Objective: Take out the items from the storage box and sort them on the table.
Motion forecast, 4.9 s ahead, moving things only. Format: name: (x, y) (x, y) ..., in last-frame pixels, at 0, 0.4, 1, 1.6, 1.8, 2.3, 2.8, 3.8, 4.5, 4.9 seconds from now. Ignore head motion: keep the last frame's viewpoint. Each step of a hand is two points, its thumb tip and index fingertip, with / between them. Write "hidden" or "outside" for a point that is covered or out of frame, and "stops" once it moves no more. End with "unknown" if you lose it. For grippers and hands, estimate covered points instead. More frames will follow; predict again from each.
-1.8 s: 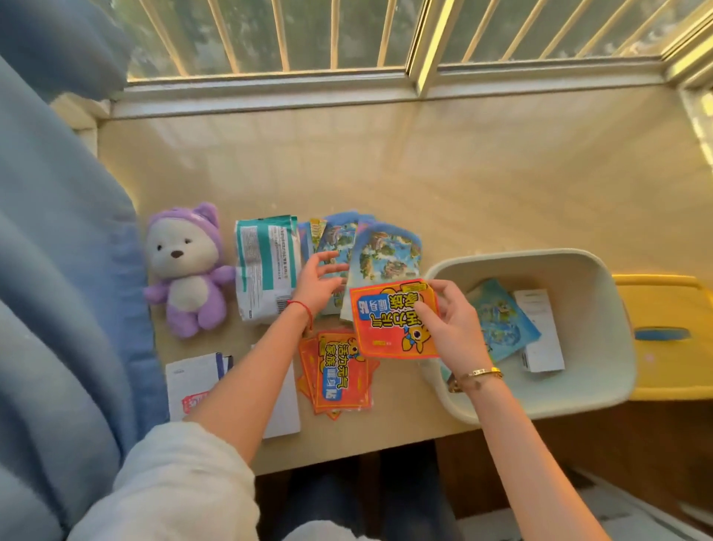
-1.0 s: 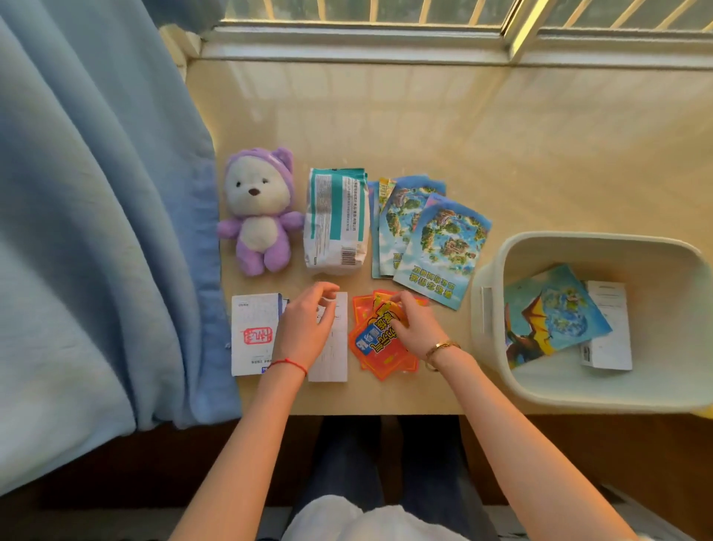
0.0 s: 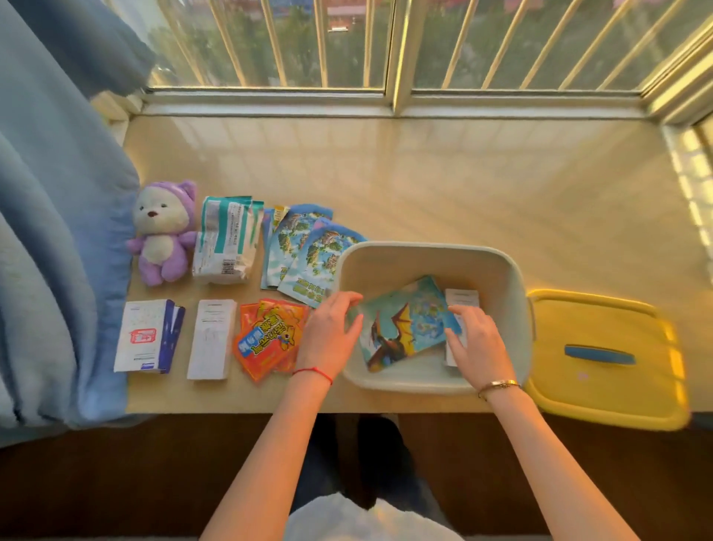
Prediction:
blue pterosaur picture packet: (405, 323) (405, 323) (410, 318) (423, 309) (429, 306) (330, 310) (189, 342) (299, 234) (295, 244) (295, 244)
long white cable box: (461, 312) (461, 312) (459, 325) (479, 317) (492, 301) (432, 288) (257, 280) (285, 255) (239, 271) (167, 322)
left hand: (360, 316)/(361, 299) (389, 316)/(381, 297) (387, 301)/(382, 297) (403, 308)/(389, 278) (402, 305)/(397, 298) (297, 322)/(289, 302) (161, 354)/(153, 338) (282, 245)/(278, 239) (183, 268)/(187, 254) (138, 328)/(144, 317)
right hand: (448, 331)/(449, 312) (457, 330)/(481, 308) (449, 333)/(481, 306) (472, 311)/(466, 297) (486, 294)/(477, 279) (427, 278)/(439, 256) (259, 271)/(280, 253) (295, 250)/(320, 242) (253, 268)/(277, 258) (185, 322)/(210, 308)

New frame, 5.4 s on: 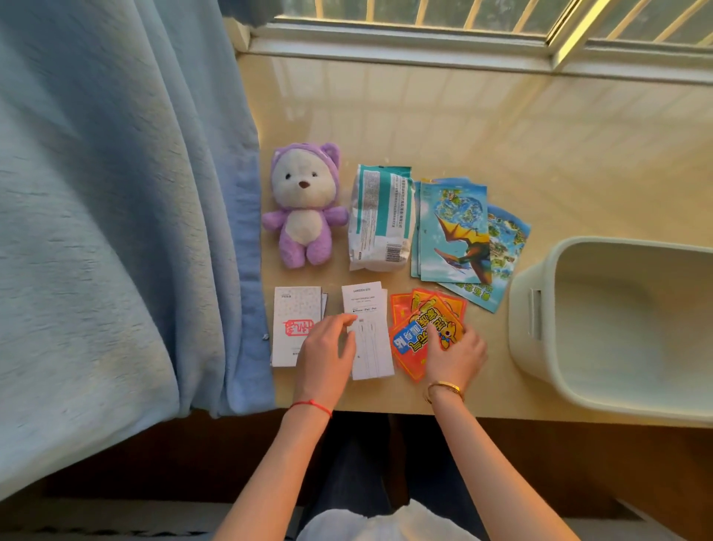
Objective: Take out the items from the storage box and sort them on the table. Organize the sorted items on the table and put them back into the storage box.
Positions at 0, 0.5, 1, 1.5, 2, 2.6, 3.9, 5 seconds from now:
orange heat patch packets: (427, 332) (424, 334) (424, 333) (424, 330) (425, 331) (578, 300) (603, 319) (624, 325)
blue pterosaur picture packet: (453, 232) (453, 232) (453, 232) (453, 232) (453, 232) (453, 232) (460, 242) (512, 218)
stack of blue picture packets: (465, 240) (465, 240) (465, 240) (465, 240) (465, 240) (465, 240) (475, 244) (528, 209)
left hand: (352, 333)/(355, 316) (391, 338)/(396, 327) (380, 327)/(384, 314) (380, 322)/(386, 310) (381, 323)/(386, 310) (448, 271)/(432, 251) (457, 278)/(424, 260) (513, 273)/(483, 244)
right hand: (431, 323)/(465, 324) (422, 333)/(470, 338) (422, 334)/(467, 331) (426, 333)/(457, 332) (424, 330)/(440, 332) (573, 299)/(602, 285) (604, 319)/(620, 310) (626, 325)/(641, 311)

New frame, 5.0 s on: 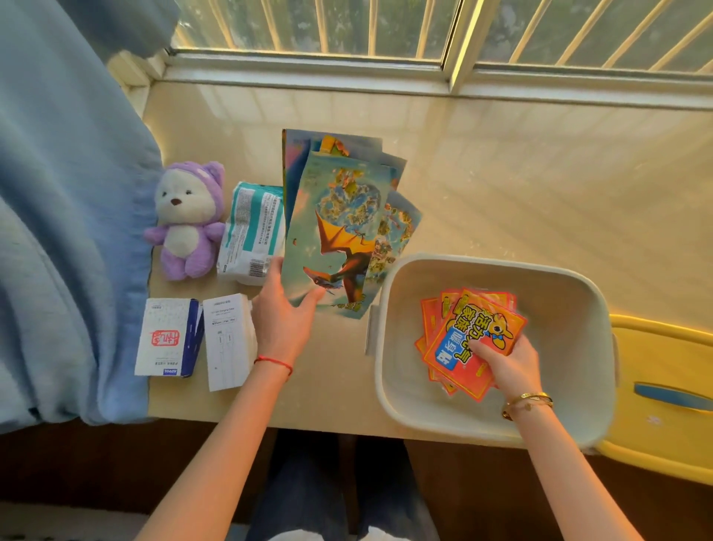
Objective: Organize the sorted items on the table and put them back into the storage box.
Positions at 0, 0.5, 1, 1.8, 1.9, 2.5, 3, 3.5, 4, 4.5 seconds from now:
orange heat patch packets: (474, 341) (560, 367) (531, 348) (500, 355) (503, 355) stops
blue pterosaur picture packet: (338, 232) (446, 312) (461, 325) (450, 339) (452, 339) (426, 337) stops
stack of blue picture packets: (345, 223) (459, 306) (464, 320) (449, 339) (451, 339) (426, 337) stops
long white cable box: (226, 341) (226, 341) (226, 341) (226, 341) (226, 341) (226, 341) (229, 336) (270, 345) (309, 342) (462, 325)
long white cable box: (250, 338) (250, 338) (250, 338) (250, 338) (250, 338) hidden hidden (231, 340) (249, 338) (379, 299)
left hand: (325, 285)/(296, 257) (435, 377)/(412, 340) (431, 370)/(418, 347) (429, 353)/(409, 323) (433, 352)/(416, 320) (257, 338)/(249, 319) (167, 365)/(165, 347) (224, 366)/(197, 331) (251, 370)/(224, 336) (394, 346)/(349, 294)
right hand: (466, 341)/(486, 327) (552, 372)/(579, 350) (527, 348)/(550, 337) (507, 360)/(528, 348) (514, 361)/(538, 346) (385, 342)/(388, 315) (204, 355)/(249, 329) (248, 361)/(282, 349) (286, 358)/(324, 345) (448, 341)/(483, 335)

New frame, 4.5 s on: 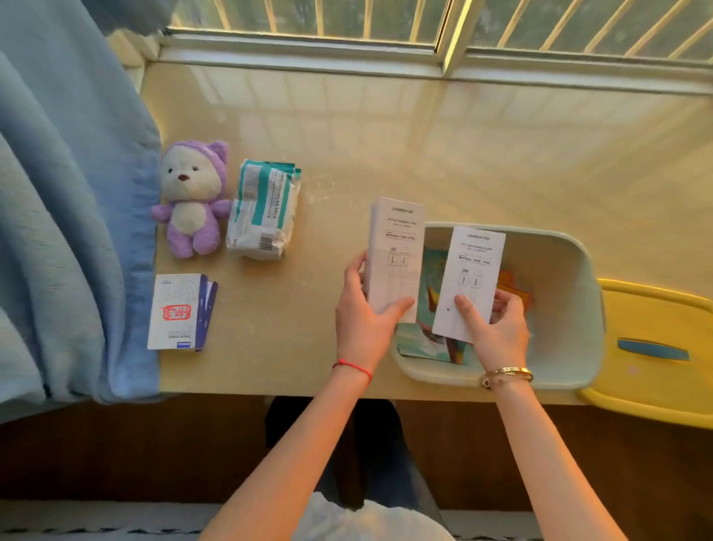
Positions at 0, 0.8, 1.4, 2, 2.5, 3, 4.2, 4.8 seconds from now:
long white cable box: (469, 283) (474, 299) (478, 296) (478, 296) (478, 296) (478, 296) hidden hidden
long white cable box: (396, 259) (433, 289) (429, 279) (429, 279) (429, 279) (429, 279) hidden hidden
white and blue box with red stamp: (177, 311) (177, 311) (177, 311) (177, 311) (196, 306) (241, 304) (484, 299) (479, 298)
white and blue box with QR code: (208, 313) (208, 313) (208, 313) (208, 313) (170, 307) (194, 313) (445, 295) (434, 295)
left hand: (413, 298)/(368, 253) (439, 313)/(403, 278) (300, 309)/(292, 284) (132, 321)/(126, 302) (157, 326)/(147, 309) (193, 336)/(166, 311) (448, 318)/(420, 291) (436, 311)/(427, 276)
right hand: (459, 295)/(489, 290) (479, 308)/(497, 298) (391, 299)/(397, 275) (169, 323)/(208, 294) (180, 328)/(218, 288) (230, 323)/(263, 286) (480, 315)/(509, 287) (478, 298)/(493, 273)

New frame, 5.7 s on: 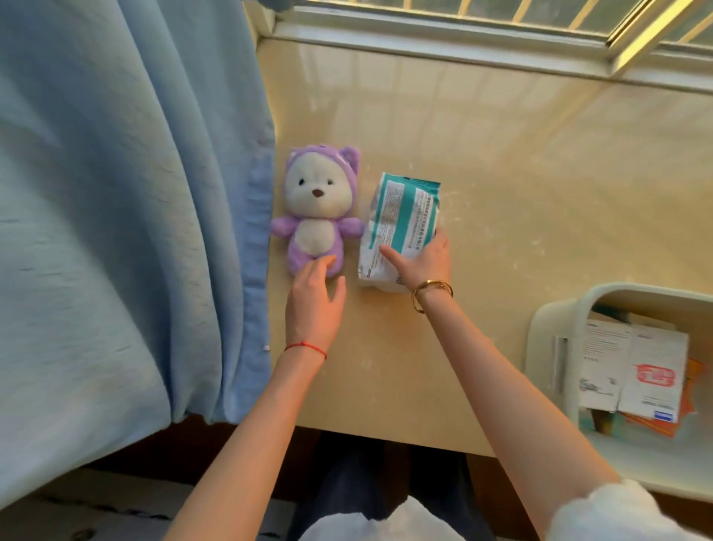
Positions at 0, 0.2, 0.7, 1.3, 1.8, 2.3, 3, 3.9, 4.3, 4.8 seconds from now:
teal and white wipes pack with barcode: (400, 229) (405, 231) (468, 263) (552, 297) outside outside (705, 363) stops
teal and white wipes pack with flip lid: hidden hidden (400, 226) (427, 249) (659, 327) (665, 387) (636, 380) stops
purple plush bear: (319, 211) (319, 211) (319, 211) (319, 211) (319, 211) (319, 211) (319, 211) (319, 211) (318, 211) (447, 269)
left hand: (340, 280)/(334, 263) (350, 274)/(345, 258) (395, 260)/(364, 239) (428, 275)/(396, 265) (667, 384)/(612, 347) (662, 429)/(624, 397) (628, 419)/(618, 388) (271, 325)/(264, 304) (270, 322)/(268, 300) (343, 331)/(344, 309)
right hand: (378, 247)/(424, 236) (385, 247)/(425, 239) (456, 280)/(486, 269) (550, 317)/(580, 301) outside outside outside (319, 263)/(356, 234) (317, 249)/(350, 223) (455, 319)/(496, 293)

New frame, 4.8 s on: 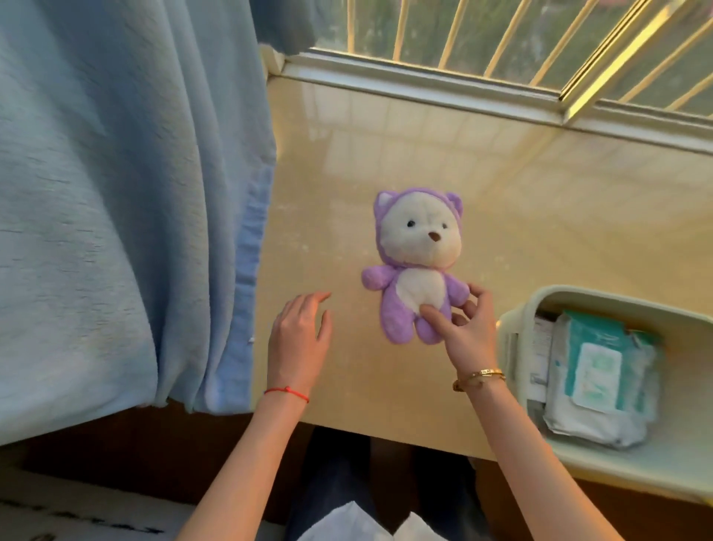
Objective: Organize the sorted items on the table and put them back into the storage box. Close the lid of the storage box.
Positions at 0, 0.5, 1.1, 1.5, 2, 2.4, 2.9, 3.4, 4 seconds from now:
purple plush bear: (418, 265) (671, 397) (667, 399) (665, 401) (665, 401) (665, 401) (665, 401) hidden hidden
yellow lid with blue handle: outside outside outside outside outside outside outside outside (662, 391)
left hand: (325, 315)/(326, 295) (564, 388)/(567, 365) (621, 431)/(619, 406) (696, 482)/(699, 454) outside outside/(685, 451) outside outside (590, 450)/(555, 395)
right hand: (423, 307)/(458, 286) (681, 449)/outside (682, 450)/outside outside outside outside outside outside outside

